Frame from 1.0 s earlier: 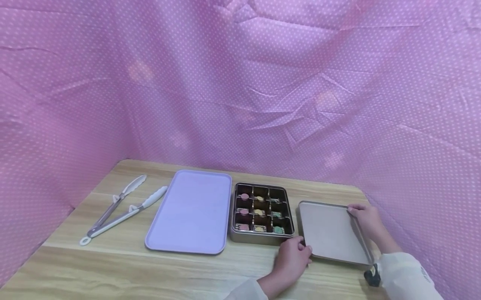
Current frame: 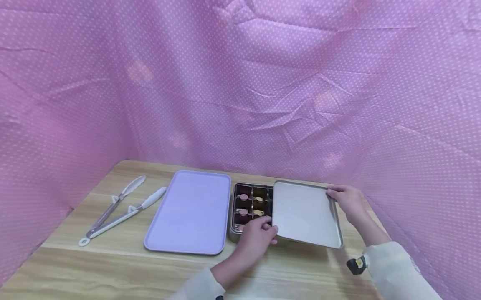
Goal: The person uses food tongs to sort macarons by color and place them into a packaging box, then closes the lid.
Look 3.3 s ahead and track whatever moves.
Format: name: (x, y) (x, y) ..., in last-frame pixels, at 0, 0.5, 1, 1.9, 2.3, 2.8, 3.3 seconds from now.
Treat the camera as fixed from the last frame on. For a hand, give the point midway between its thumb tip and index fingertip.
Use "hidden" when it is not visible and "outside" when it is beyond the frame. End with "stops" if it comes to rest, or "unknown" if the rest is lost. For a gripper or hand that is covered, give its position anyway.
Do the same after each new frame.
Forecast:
rose-gold square tin lid: (305, 214) (279, 205) (266, 200) (264, 187) (263, 192) (263, 198) hidden
left hand: (272, 222) (244, 215) (230, 211) (221, 181) (226, 175) (231, 173) unknown
right hand: (324, 189) (300, 178) (290, 173) (297, 175) (297, 195) (292, 209) unknown

